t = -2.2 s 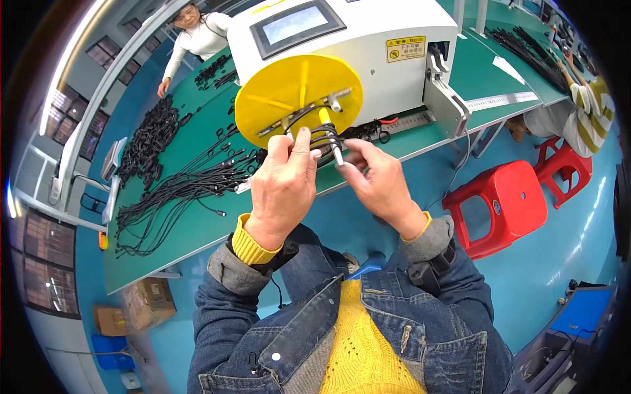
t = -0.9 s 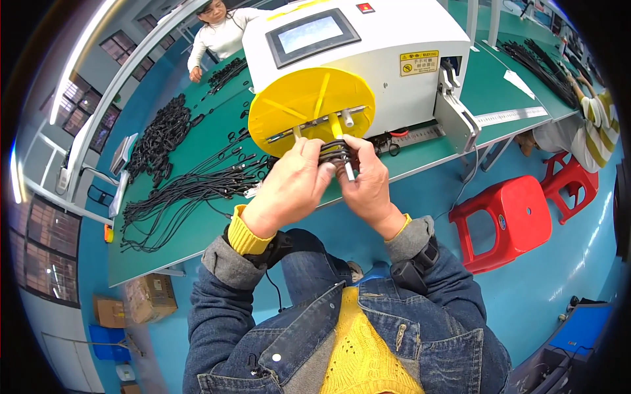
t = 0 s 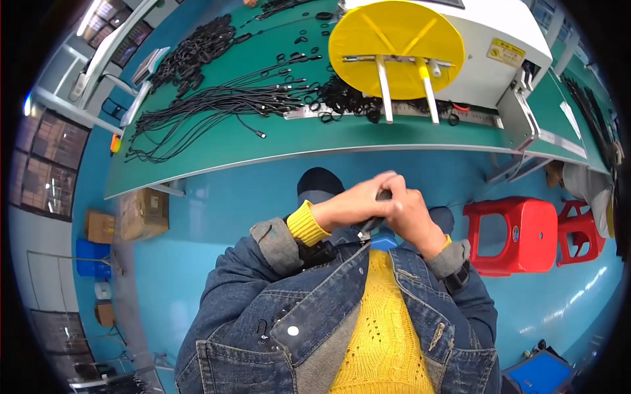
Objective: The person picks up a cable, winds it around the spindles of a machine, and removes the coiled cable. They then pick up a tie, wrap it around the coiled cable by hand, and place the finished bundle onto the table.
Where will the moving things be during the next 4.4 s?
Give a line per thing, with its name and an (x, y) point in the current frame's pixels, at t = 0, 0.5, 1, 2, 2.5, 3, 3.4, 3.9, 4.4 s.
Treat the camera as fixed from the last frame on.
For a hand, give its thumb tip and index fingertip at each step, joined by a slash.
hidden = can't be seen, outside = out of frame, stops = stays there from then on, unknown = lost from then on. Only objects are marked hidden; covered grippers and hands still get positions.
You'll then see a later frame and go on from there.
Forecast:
black cable: (381, 200) (366, 219) (368, 206) (361, 142) (367, 141) (374, 177) (380, 186) (374, 192) hidden
small black tie: hidden hidden hidden hidden (387, 160) (396, 178) (385, 186) hidden hidden
left hand: (397, 205)/(396, 193) (380, 236)/(374, 239) (376, 220)/(374, 229) (376, 151)/(380, 146) (383, 152)/(378, 155) (385, 193)/(379, 195) (384, 203)/(384, 198) (386, 217)/(391, 192) (377, 218)/(383, 195)
right hand: (383, 202)/(388, 188) (372, 210)/(375, 200) (374, 205)/(370, 199) (411, 128)/(410, 130) (400, 154)/(394, 157) (396, 183)/(395, 168) (382, 193)/(382, 170) (366, 182)/(383, 176) (347, 179)/(369, 178)

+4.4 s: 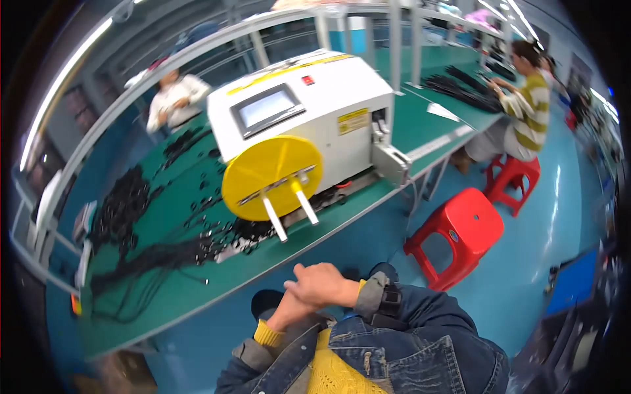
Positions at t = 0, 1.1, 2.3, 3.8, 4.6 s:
black cable: hidden hidden (193, 290) (266, 204) (287, 211)
left hand: (326, 304)/(322, 285) (179, 252)/(189, 256) (186, 290)/(186, 286) (263, 213)/(262, 205) (270, 232)/(266, 220)
right hand: (288, 287)/(304, 278) (337, 307)/(346, 307) (315, 279)/(309, 256) (337, 218)/(338, 216) (345, 249)/(346, 248)

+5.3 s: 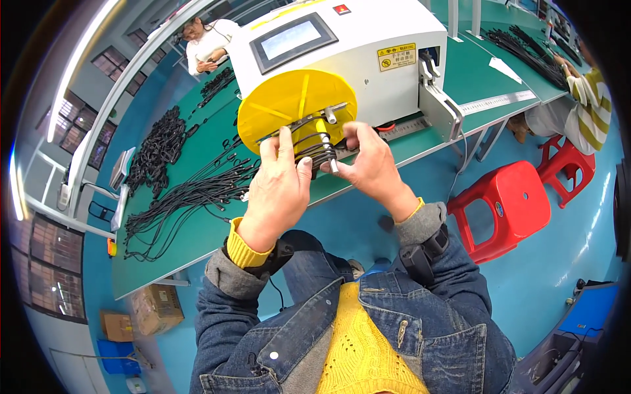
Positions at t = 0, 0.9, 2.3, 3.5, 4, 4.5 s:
black cable: (315, 151) (316, 157) (338, 258) (336, 256) (324, 242) (316, 236)
left hand: (304, 161)/(286, 132) (316, 166)/(304, 147) (348, 245)/(352, 258) (346, 273)/(344, 276) (340, 256)/(336, 258) (337, 245)/(334, 246)
right hand: (328, 162)/(347, 127) (316, 168)/(329, 140) (350, 239)/(351, 230) (343, 252)/(345, 245) (353, 178)/(351, 169) (338, 160)/(338, 157)

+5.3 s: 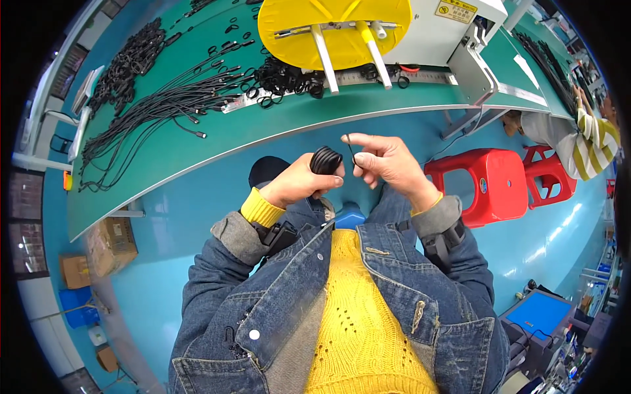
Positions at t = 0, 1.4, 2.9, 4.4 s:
black cable: (325, 163) (319, 208) hidden hidden
black cable: hidden hidden (217, 126) (304, 41)
left hand: (341, 179)/(338, 177) (324, 227)/(319, 228) (221, 129)/(223, 122) (296, 48)/(296, 35)
right hand: (355, 161)/(342, 149) (313, 193)/(325, 200) (341, 153)/(344, 124) (372, 108)/(380, 118)

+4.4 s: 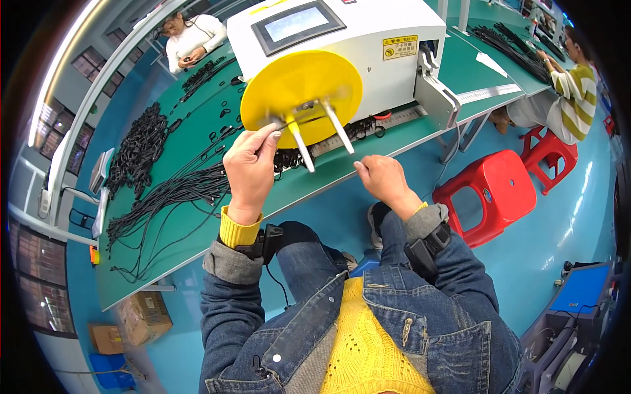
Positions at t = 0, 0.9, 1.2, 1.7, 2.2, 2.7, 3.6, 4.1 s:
black cable: (281, 128) (321, 134) (323, 132) (319, 136) (332, 142) (345, 230) (342, 236) (334, 241)
left hand: (276, 136)/(273, 125) (310, 147)/(307, 126) (320, 144)/(306, 118) (313, 148)/(289, 113) (326, 156)/(317, 136) (328, 202)/(333, 201) (357, 258)/(354, 257) (344, 247)/(348, 257)
right hand: (357, 165)/(367, 171) (356, 168)/(365, 174) (331, 156)/(345, 142) (326, 158)/(337, 95) (330, 150)/(342, 128) (341, 217)/(345, 203) (342, 235)/(341, 226) (344, 235)/(343, 231)

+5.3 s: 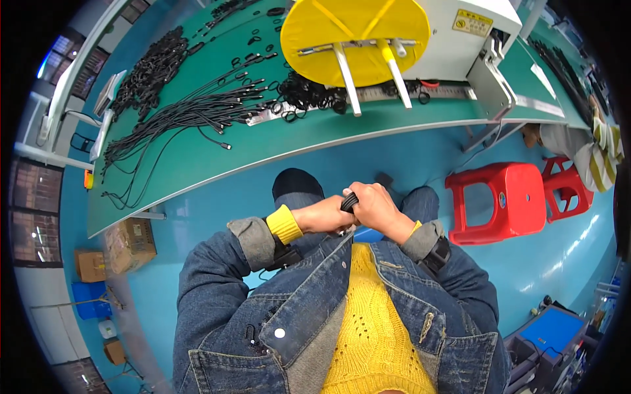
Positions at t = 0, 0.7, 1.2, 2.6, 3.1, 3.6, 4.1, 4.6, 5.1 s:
black cable: (349, 204) (274, 176) (276, 119) (299, 106) (303, 127) (349, 171) (348, 179) (358, 172) (350, 180)
small black tie: hidden (288, 117) (299, 119) (340, 114) (327, 141) (365, 157) (360, 177) (358, 171) hidden
left hand: (359, 222)/(351, 226) (298, 184)/(295, 189) (291, 119)/(294, 122) (309, 112)/(304, 108) (327, 139)/(326, 139) (359, 197)/(360, 193) (350, 190)/(359, 191) (350, 177)/(359, 174) (359, 202)/(356, 196)
right hand: (353, 202)/(354, 199) (294, 153)/(290, 137) (305, 119)/(307, 120) (347, 110)/(343, 112) (340, 144)/(332, 144) (365, 174)/(355, 151) (356, 172)/(360, 164) (361, 162)/(368, 162) (350, 181)/(358, 173)

